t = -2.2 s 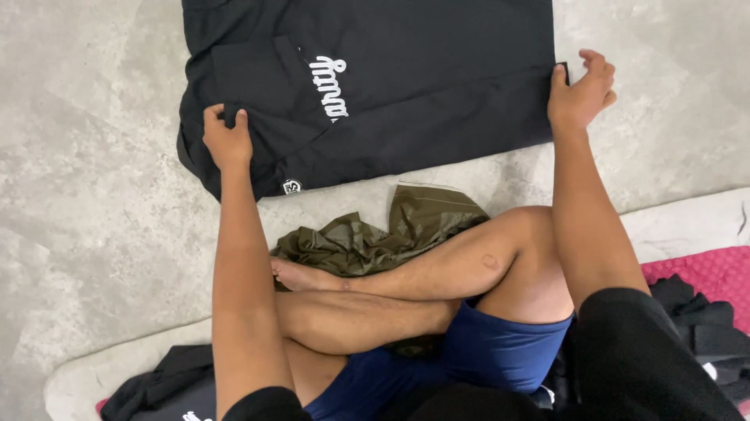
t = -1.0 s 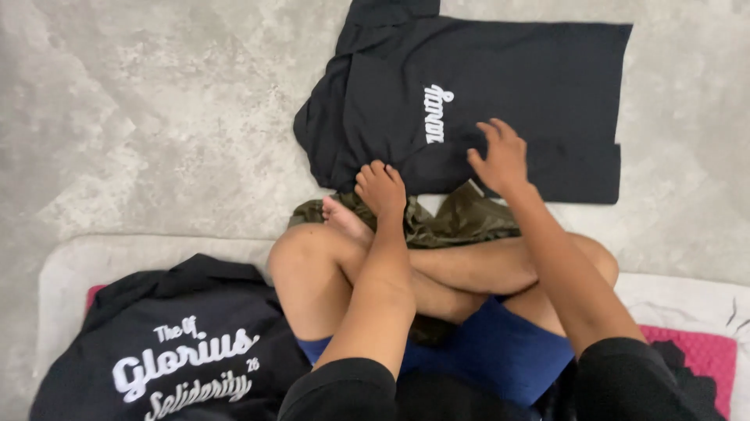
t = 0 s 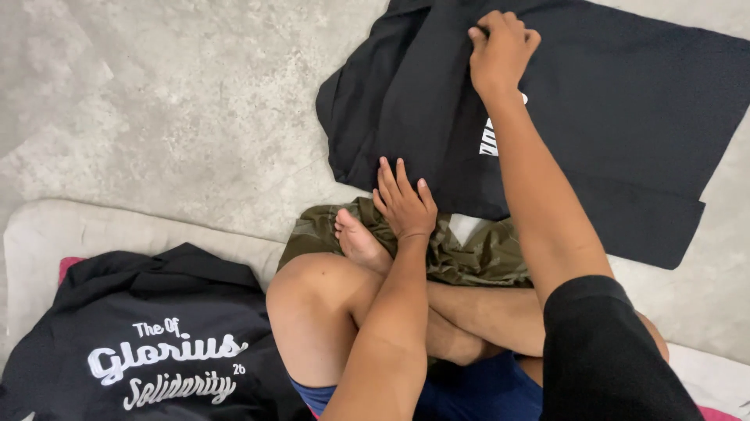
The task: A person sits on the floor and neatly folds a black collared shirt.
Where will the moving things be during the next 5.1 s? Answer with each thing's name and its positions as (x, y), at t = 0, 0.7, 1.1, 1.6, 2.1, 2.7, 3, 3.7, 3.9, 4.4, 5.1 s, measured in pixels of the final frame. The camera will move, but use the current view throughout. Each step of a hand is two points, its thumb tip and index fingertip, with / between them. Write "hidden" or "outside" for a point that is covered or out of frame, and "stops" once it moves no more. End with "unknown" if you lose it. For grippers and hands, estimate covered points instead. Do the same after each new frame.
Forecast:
black collared shirt with white lettering: (527, 117) (535, 124) (541, 124) (551, 136) (544, 116) (552, 127) (555, 126) (552, 118) (550, 142) (526, 175) (530, 160)
left hand: (420, 180)/(399, 160) (429, 182)/(399, 163) (431, 183)/(402, 163) (433, 161)/(418, 135) (415, 94)/(393, 91) (426, 86)/(415, 66) (481, 161)/(484, 129) (420, 176)/(419, 160) (416, 201)/(412, 191) (467, 202)/(475, 174) (460, 174)/(451, 136)
right hand: (478, 30)/(477, 30) (471, 52)/(485, 24) (462, 126)/(447, 115) (540, 183)/(547, 161) (685, 207)/(690, 210) (705, 205)/(734, 201) (567, 202)/(606, 165) (589, 215)/(592, 208) (600, 237)/(598, 231) (531, 257)/(536, 245) (444, 105)/(448, 64)

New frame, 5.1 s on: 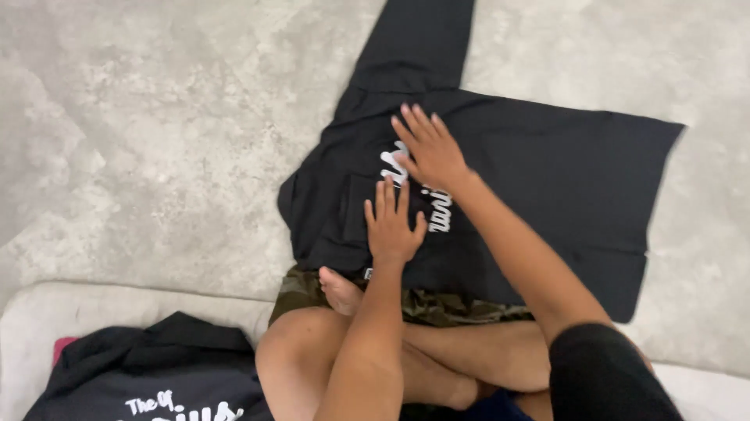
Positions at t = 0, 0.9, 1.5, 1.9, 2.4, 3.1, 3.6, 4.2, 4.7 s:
black collared shirt with white lettering: (480, 196) (468, 194) (461, 201) (445, 208) (465, 228) (464, 216) (472, 221) stops
left hand: (420, 215)/(405, 182) (417, 213)/(402, 179) (413, 212)/(383, 195) (377, 259)/(388, 244) (403, 245)/(396, 266) (429, 248)/(418, 206) (475, 233)/(474, 200) (470, 234)/(467, 205) (334, 219)/(320, 214)
right hand: (395, 156)/(393, 120) (433, 88)/(445, 103) (594, 141)/(594, 131) (593, 215)/(595, 202) (622, 224)/(636, 204) (625, 231)/(615, 225) (531, 223)/(549, 192) (580, 226)/(605, 203) (404, 294)/(396, 273)

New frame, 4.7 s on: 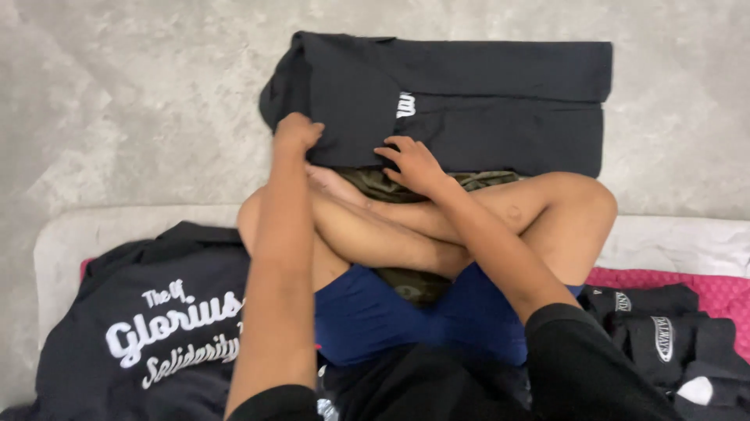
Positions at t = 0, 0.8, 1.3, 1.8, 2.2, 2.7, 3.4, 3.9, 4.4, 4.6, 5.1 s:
black collared shirt with white lettering: (439, 103) (426, 113) (419, 104) (421, 99) (422, 95) (422, 95) (411, 98) (392, 86) (396, 93) stops
left hand: (321, 126)/(310, 128) (313, 87)/(325, 88) (309, 66)/(314, 80) (322, 72)/(310, 69) (344, 85)/(333, 60) (346, 84)/(333, 58) (391, 112)/(386, 75) (366, 112)/(366, 71) (536, 116)/(530, 81) (536, 115)/(526, 87) (537, 120)/(527, 91)
right hand: (388, 170)/(379, 152) (388, 106)/(394, 115) (387, 66)/(392, 80) (346, 85)/(342, 57) (389, 87)/(403, 56) (540, 89)/(576, 66) (582, 90)/(592, 102) (553, 75)/(563, 89) (562, 75)/(563, 90) (557, 75)/(563, 86) (553, 80)/(555, 83)

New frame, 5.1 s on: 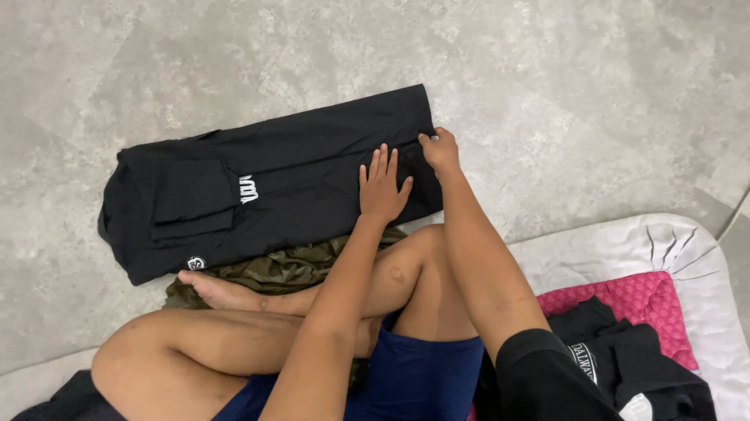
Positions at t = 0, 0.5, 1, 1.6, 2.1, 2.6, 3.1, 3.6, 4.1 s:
black collared shirt with white lettering: (272, 182) (278, 184) (243, 191) (247, 188) (248, 187) (249, 182) (288, 178) (255, 163) (254, 180)
left hand: (411, 178)/(396, 151) (397, 163)/(379, 141) (306, 158)/(335, 150) (349, 214)/(345, 189) (355, 173)/(340, 156) (349, 141)/(335, 129) (380, 125)/(374, 114) (230, 169)/(249, 144) (198, 187)/(236, 163)
right hand: (418, 134)/(425, 133) (435, 134)/(440, 134) (315, 171)/(318, 153) (368, 162)/(382, 141) (361, 163)/(369, 155) (379, 140)/(368, 136) (378, 144)/(380, 130) (247, 176)/(247, 151) (305, 167)/(325, 164)

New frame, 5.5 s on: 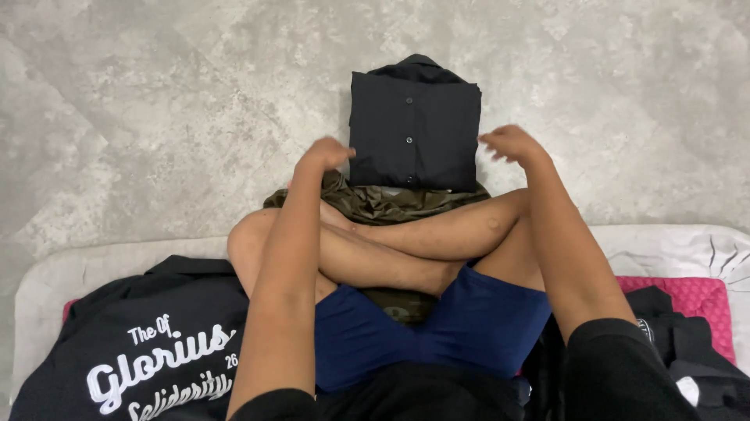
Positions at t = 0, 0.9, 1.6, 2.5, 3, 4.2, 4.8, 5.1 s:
black collared shirt with white lettering: (415, 129) (415, 116) (417, 113) (386, 96) (420, 97) (405, 122) (408, 143) (423, 121)
left hand: (359, 155)/(339, 151) (365, 90)/(364, 94) (403, 119)/(390, 92) (426, 95)/(402, 92) (378, 88)/(378, 86) (383, 127)/(368, 105) (370, 134)/(352, 138) (387, 114)/(369, 102)
right hand: (479, 137)/(488, 141) (475, 93)/(476, 96) (434, 103)/(452, 81) (406, 133)/(401, 121) (470, 83)/(465, 87) (436, 112)/(447, 96) (445, 127)/(451, 130) (470, 123)/(477, 107)

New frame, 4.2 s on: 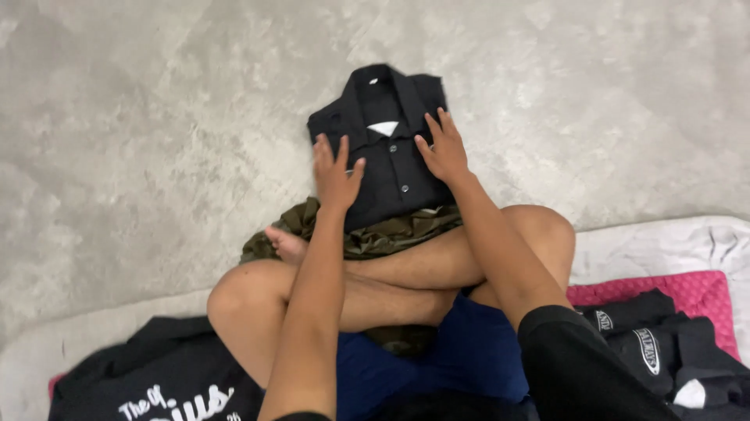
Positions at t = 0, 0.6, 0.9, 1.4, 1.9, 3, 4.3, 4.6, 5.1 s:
black collared shirt with white lettering: (384, 152) (390, 181) (404, 160) (729, 327) (658, 385) (669, 390) (653, 395) (668, 404) outside
stack of folded black shirts: (662, 357) (662, 357) (662, 357) (662, 357) (662, 357) (662, 357) (558, 408) (564, 416) outside
left hand: (361, 160)/(343, 138) (348, 179)/(330, 177) (364, 165)/(342, 147) (699, 274)/(692, 241) (654, 343)/(642, 299) (659, 388)/(692, 369) (663, 371)/(615, 323) (707, 401)/(639, 355) (693, 406)/(635, 351)
right hand: (417, 136)/(428, 115) (429, 164)/(436, 157) (456, 152)/(461, 133) (717, 392)/outside outside (634, 398)/(678, 405) (625, 414)/outside outside outside

